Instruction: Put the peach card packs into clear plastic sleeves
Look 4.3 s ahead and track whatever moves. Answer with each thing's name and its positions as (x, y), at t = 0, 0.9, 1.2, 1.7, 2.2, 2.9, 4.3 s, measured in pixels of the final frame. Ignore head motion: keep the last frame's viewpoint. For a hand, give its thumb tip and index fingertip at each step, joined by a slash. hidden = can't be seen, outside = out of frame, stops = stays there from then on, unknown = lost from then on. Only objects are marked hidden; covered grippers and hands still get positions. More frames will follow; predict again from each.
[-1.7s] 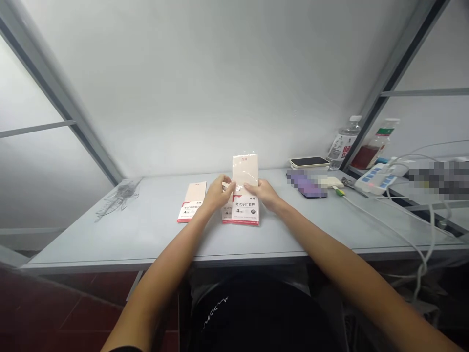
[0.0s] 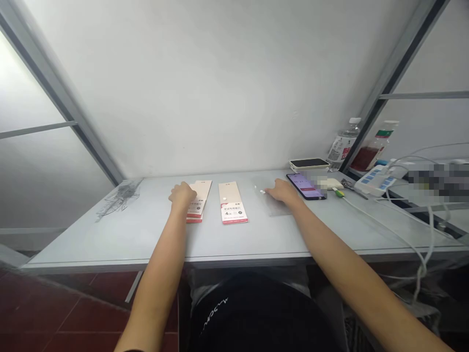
peach card pack with red-and-white label: (232, 201) (227, 202) (229, 197) (237, 190) (233, 194) (239, 190) (203, 198)
clear plastic sleeve: (232, 200) (231, 202) (232, 197) (242, 191) (244, 193) (241, 191) (267, 198)
left hand: (192, 195)/(187, 190) (226, 196)/(222, 199) (225, 191)/(224, 195) (235, 186)/(232, 190) (234, 187)/(234, 195) (225, 185)/(223, 184) (193, 194)/(187, 196)
right hand: (266, 190)/(274, 187) (242, 190)/(243, 198) (241, 187)/(246, 194) (236, 187)/(236, 190) (236, 190)/(235, 193) (239, 185)/(238, 187) (262, 188)/(269, 187)

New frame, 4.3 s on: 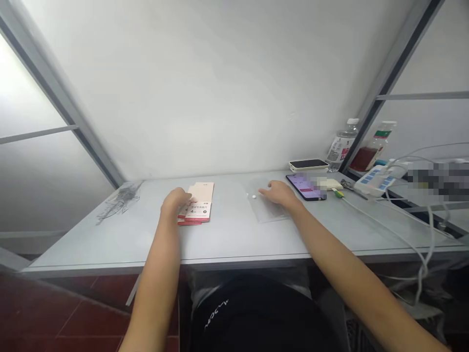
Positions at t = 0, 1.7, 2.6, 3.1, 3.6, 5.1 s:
peach card pack with red-and-white label: (200, 200) (201, 202) (198, 198) (197, 174) (244, 181) (217, 166)
clear plastic sleeve: (265, 199) (269, 198) (269, 197) (265, 196) hidden (248, 175)
left hand: (192, 197)/(186, 199) (209, 207)/(195, 204) (203, 206)/(191, 200) (202, 179)/(198, 180) (241, 188)/(242, 192) (226, 178)/(229, 179)
right hand: (260, 190)/(268, 188) (262, 186)/(262, 186) (260, 189)/(260, 189) (259, 181)/(256, 180) (243, 185)/(243, 179) (244, 178)/(241, 173)

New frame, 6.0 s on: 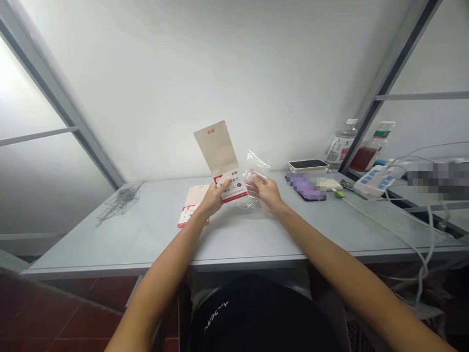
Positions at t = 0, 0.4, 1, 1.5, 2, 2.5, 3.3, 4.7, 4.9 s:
peach card pack with red-and-white label: (222, 164) (235, 170) (230, 168) (230, 167) (217, 164) (208, 163) (227, 168) (223, 171) (231, 175)
clear plastic sleeve: (254, 182) (252, 182) (249, 182) (250, 188) (248, 191) (248, 185) (248, 191) (249, 187) (253, 186)
left hand: (231, 179)/(236, 178) (234, 183)/(241, 183) (235, 182)/(241, 185) (235, 185)/(238, 191) (227, 177)/(229, 185) (216, 171)/(219, 171) (231, 181)/(232, 187) (230, 178)/(232, 185) (234, 182)/(235, 188)
right hand: (253, 176)/(251, 171) (248, 178)/(244, 171) (242, 184)/(236, 181) (247, 179)/(239, 186) (242, 186)/(240, 190) (246, 183)/(245, 185) (241, 188)/(241, 192) (243, 184)/(240, 182) (245, 180)/(244, 181)

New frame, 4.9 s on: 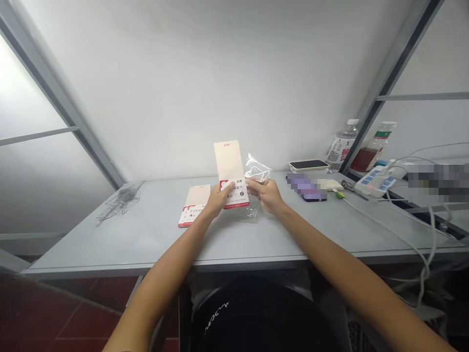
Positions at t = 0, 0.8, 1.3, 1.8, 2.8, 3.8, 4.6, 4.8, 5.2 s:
peach card pack with red-and-white label: (232, 175) (228, 171) (226, 179) (233, 172) (238, 165) (223, 177) (231, 181) stops
clear plastic sleeve: (254, 186) (247, 194) (253, 196) (256, 190) (256, 193) (248, 194) (254, 194) stops
left hand: (235, 182)/(236, 188) (229, 179)/(241, 182) (211, 170)/(233, 171) (217, 172)/(242, 192) (237, 191)/(239, 182) (220, 176)/(224, 185) (233, 184)/(235, 186) (235, 186)/(236, 188) (236, 187)/(236, 186)
right hand: (246, 180)/(245, 181) (241, 190)/(240, 188) (245, 193)/(241, 192) (248, 186)/(245, 185) (249, 181)/(251, 181) (241, 189)/(240, 188) (245, 182)/(246, 176) (245, 184)/(247, 172) (244, 187)/(243, 176)

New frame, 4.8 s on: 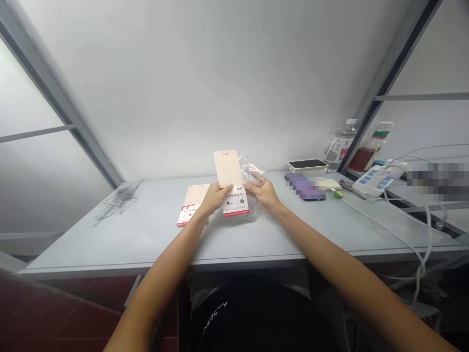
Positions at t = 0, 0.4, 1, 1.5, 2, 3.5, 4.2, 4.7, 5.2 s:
peach card pack with red-and-white label: (232, 183) (232, 183) (232, 188) (230, 192) (223, 182) (227, 192) (231, 192) (234, 194) (243, 189)
left hand: (234, 185)/(235, 187) (234, 186)/(235, 185) (233, 186)/(235, 189) (233, 184)/(235, 184) (223, 175)/(225, 180) (229, 186)/(229, 187) (234, 183)/(229, 175) (237, 188)/(235, 190) (241, 191)/(240, 196)
right hand: (244, 183)/(246, 171) (243, 186)/(242, 175) (244, 181)/(243, 177) (240, 188)/(243, 184) (237, 195)/(239, 188) (244, 181)/(243, 173) (241, 186)/(241, 185) (241, 188)/(241, 188) (245, 180)/(244, 179)

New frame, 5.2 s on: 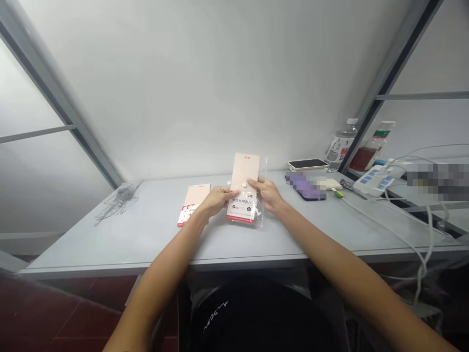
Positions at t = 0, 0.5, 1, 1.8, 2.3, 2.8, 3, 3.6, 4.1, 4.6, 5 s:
peach card pack with red-and-white label: (244, 189) (245, 180) (251, 177) (245, 176) (244, 173) (241, 174) (237, 176) (236, 178) (239, 180) (238, 182) (241, 185)
clear plastic sleeve: (247, 191) (246, 181) (246, 178) (241, 176) (243, 172) (238, 174) (236, 174) (235, 176) (239, 179) (238, 181) (241, 185)
left hand: (242, 190)/(241, 195) (239, 187)/(240, 193) (246, 194)/(244, 197) (240, 189)/(237, 198) (232, 179)/(235, 179) (221, 172)/(239, 178) (233, 178)/(239, 181) (230, 178)/(233, 185) (227, 175)/(235, 183) (231, 179)/(233, 190) (235, 183)/(237, 191)
right hand: (246, 180)/(245, 178) (245, 180)/(245, 182) (246, 179)/(246, 181) (245, 183)/(242, 180) (243, 185)/(245, 178) (242, 185)/(242, 180) (239, 189)/(240, 183) (239, 190)/(239, 185) (240, 188)/(240, 186) (238, 193)/(238, 189) (241, 187)/(239, 189)

